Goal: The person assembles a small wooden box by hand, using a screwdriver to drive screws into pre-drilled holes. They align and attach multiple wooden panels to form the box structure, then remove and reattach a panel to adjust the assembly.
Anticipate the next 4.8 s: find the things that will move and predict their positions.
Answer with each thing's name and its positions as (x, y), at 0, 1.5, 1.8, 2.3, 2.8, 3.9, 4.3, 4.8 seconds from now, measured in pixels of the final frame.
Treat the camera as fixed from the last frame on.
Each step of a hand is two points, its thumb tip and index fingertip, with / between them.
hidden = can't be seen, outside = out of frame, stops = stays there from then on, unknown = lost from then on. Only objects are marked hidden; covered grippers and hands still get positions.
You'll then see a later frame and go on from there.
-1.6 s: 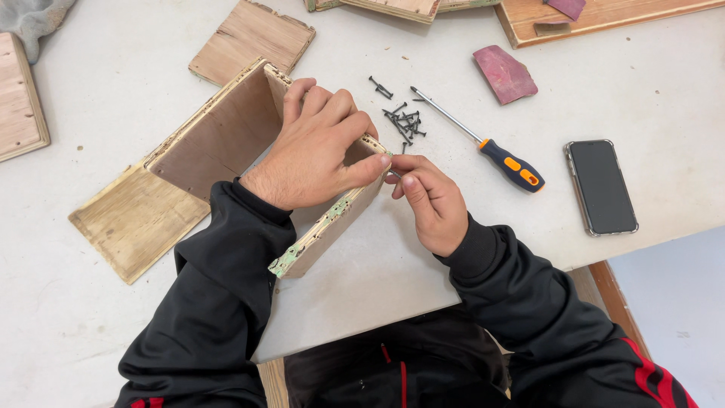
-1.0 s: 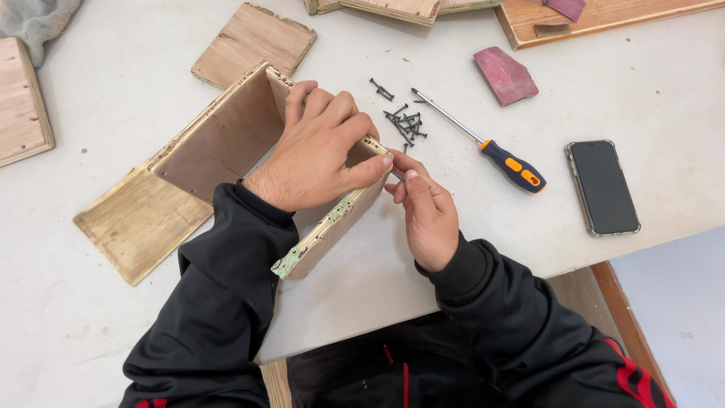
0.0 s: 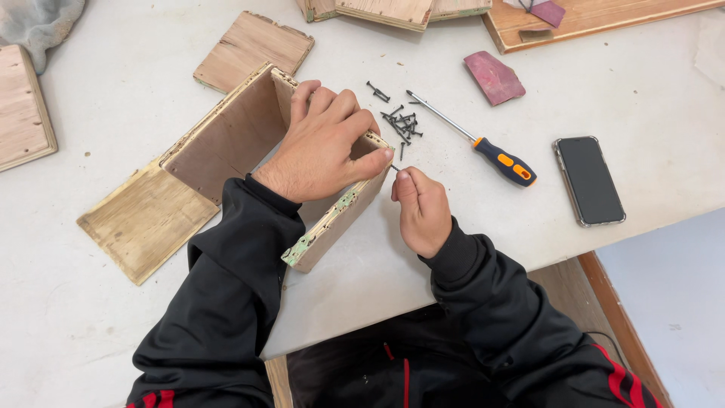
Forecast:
orange and black screwdriver: (478, 143) (500, 150) (505, 224) (501, 236) (511, 248) (517, 249) (513, 247) (513, 241)
right hand: (403, 173)/(398, 198) (517, 184)/(526, 162) (527, 250)/(536, 227) (529, 261)/(533, 237) (560, 283)/(561, 261) (575, 307)/(592, 287) (610, 289)/(581, 283) (609, 276)/(575, 291)

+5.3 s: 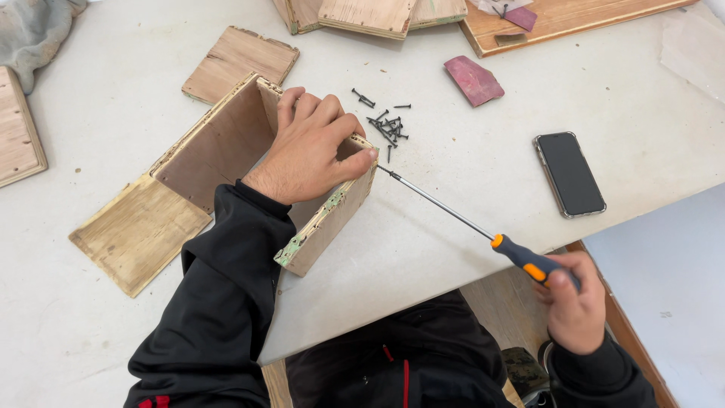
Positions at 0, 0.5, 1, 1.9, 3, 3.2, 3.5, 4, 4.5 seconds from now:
right hand: (551, 281)/(552, 260) (529, 288)/(563, 261) (535, 269)/(551, 255) (524, 259)/(536, 240) (529, 251)/(524, 237) (526, 245)/(513, 254) (515, 252)/(524, 238) (524, 243)/(514, 258) (519, 250)/(513, 236)

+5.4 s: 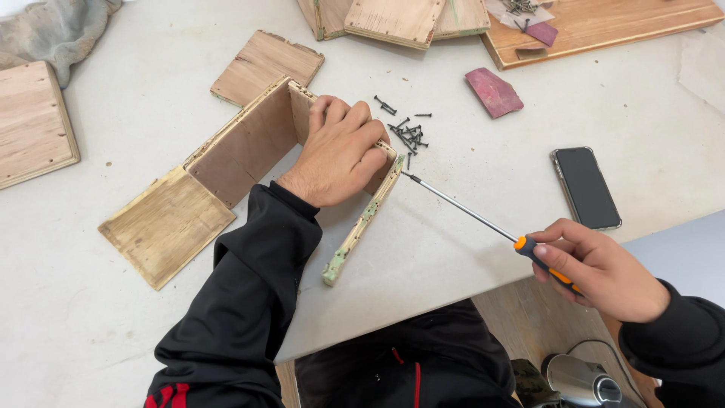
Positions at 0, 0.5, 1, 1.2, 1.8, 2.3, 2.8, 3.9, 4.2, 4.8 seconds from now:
orange and black screwdriver: (517, 243) (509, 248) (508, 241) (519, 215) (521, 183) (524, 180) (524, 176) (527, 181) (521, 173) (431, 150)
L-shaped joined plywood panels: (276, 125) (277, 125) (285, 132) (284, 150) (285, 162) (285, 162) (285, 162) (272, 184) (279, 168) (279, 168)
green-edged plywood panel: (364, 221) (355, 219) (356, 219) (367, 211) (372, 202) (403, 207) (347, 165) (347, 165) (347, 165) (367, 189)
black screw: (406, 173) (405, 175) (403, 173) (413, 164) (423, 156) (423, 156) hidden hidden hidden hidden
left hand: (377, 140)/(377, 152) (372, 154)/(395, 135) (239, 165)/(222, 128) (231, 197)/(230, 150) (248, 159)/(255, 124) (410, 255)/(392, 218) (385, 278)/(345, 218) (264, 144)/(278, 129) (318, 162)/(316, 125) (339, 204)/(315, 197)
right hand: (541, 249)/(528, 252) (524, 277)/(518, 248) (519, 267)/(518, 237) (529, 238)/(531, 208) (534, 200)/(526, 173) (536, 194)/(533, 169) (535, 191)/(532, 165) (541, 199)/(531, 173) (520, 195)/(520, 201) (405, 185)/(413, 173)

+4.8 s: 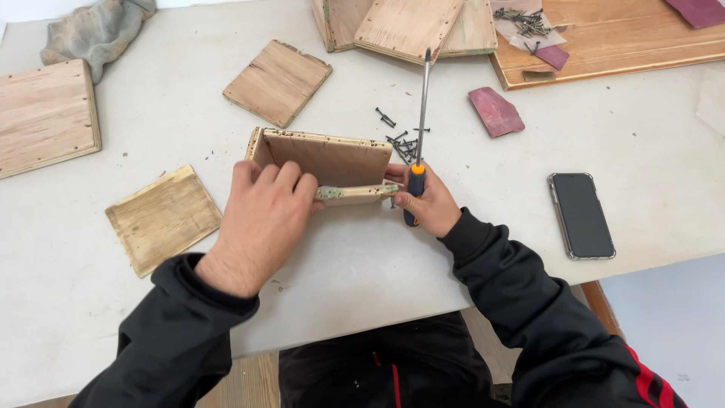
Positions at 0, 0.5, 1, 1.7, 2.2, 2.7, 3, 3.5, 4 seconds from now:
orange and black screwdriver: (418, 162) (419, 198) (425, 190) (416, 183) (417, 184) (424, 182) (430, 185) (434, 191) (445, 194)
green-edged plywood panel: (346, 194) (359, 234) (380, 236) (379, 227) (378, 242) (389, 247) (392, 247) (365, 251) (368, 249)
left hand: (321, 206)/(299, 198) (344, 262)/(323, 258) (377, 287)/(384, 247) (395, 282)/(395, 248) (405, 293)/(385, 259) (407, 294)/(396, 261) (403, 297)/(392, 262) (367, 290)/(355, 256) (368, 289)/(358, 258)
right hand: (389, 193)/(401, 182) (392, 214)/(404, 216) (401, 204)/(406, 207) (396, 195)/(398, 200) (396, 196)/(397, 200) (398, 205)/(379, 198) (403, 206)/(394, 204) (403, 201)/(403, 190) (411, 200)/(407, 199)

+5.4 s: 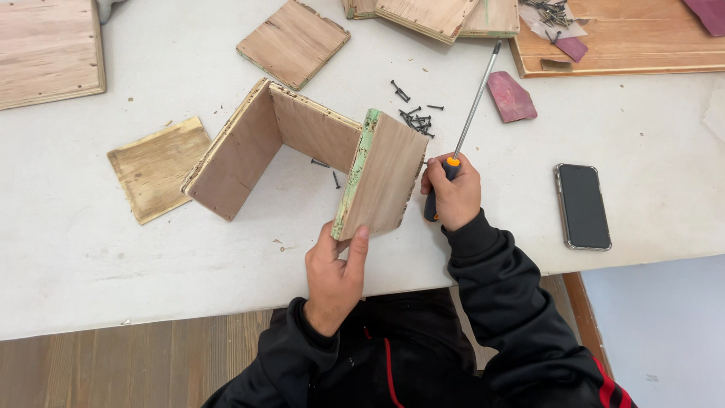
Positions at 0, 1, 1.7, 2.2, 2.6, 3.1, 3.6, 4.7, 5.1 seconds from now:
orange and black screwdriver: (457, 154) (446, 190) (426, 217) (396, 263) (383, 270) (437, 210) stops
green-edged plywood panel: (382, 176) (361, 173) (347, 186) (323, 214) (314, 226) (315, 225) (335, 244) (469, 221) (480, 238)
black screw: (425, 163) hidden hidden hidden hidden (377, 254) (384, 300) hidden hidden
left hand: (365, 233)/(358, 220) (322, 218)/(317, 206) (298, 219)/(301, 212) (267, 229)/(277, 221) (256, 228)/(272, 229) (257, 228)/(269, 225) (271, 221)/(290, 213) (424, 273)/(405, 283) (421, 269)/(403, 285)
right hand: (433, 160)/(430, 166) (422, 182)/(429, 190) (406, 205)/(414, 209) (383, 242)/(391, 244) (374, 253)/(381, 249) (418, 221)/(439, 203) (429, 218)/(446, 208) (459, 262)/(476, 241) (465, 264)/(507, 243)

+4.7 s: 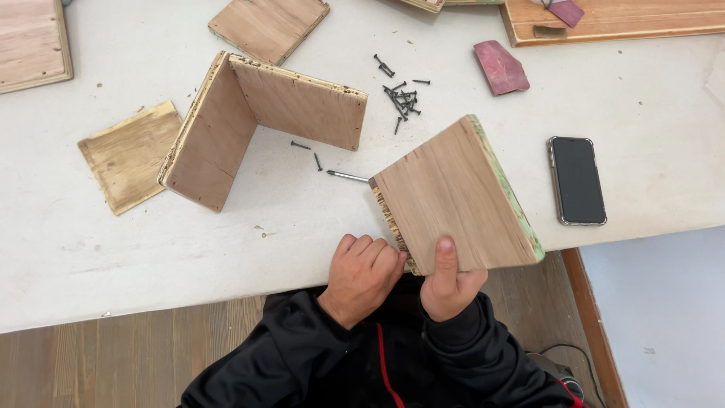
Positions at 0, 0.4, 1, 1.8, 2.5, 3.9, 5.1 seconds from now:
orange and black screwdriver: (360, 179) (360, 179) (360, 179) (360, 179) (360, 179) (406, 207) (414, 220)
green-edged plywood panel: (453, 202) (463, 219) (466, 272) (420, 314) (435, 295) (275, 177) (275, 172)
left hand: (407, 257)/(388, 268) (404, 253)/(386, 270) (380, 234)/(377, 262) (360, 232)/(351, 259) (415, 269)/(411, 232) (274, 188)/(248, 186) (277, 188)/(251, 187)
right hand: (445, 244)/(462, 222) (448, 246)/(491, 222) (425, 314)/(475, 282) (420, 316)/(380, 287) (432, 254)/(424, 244) (435, 224)/(437, 207) (461, 246)/(462, 243)

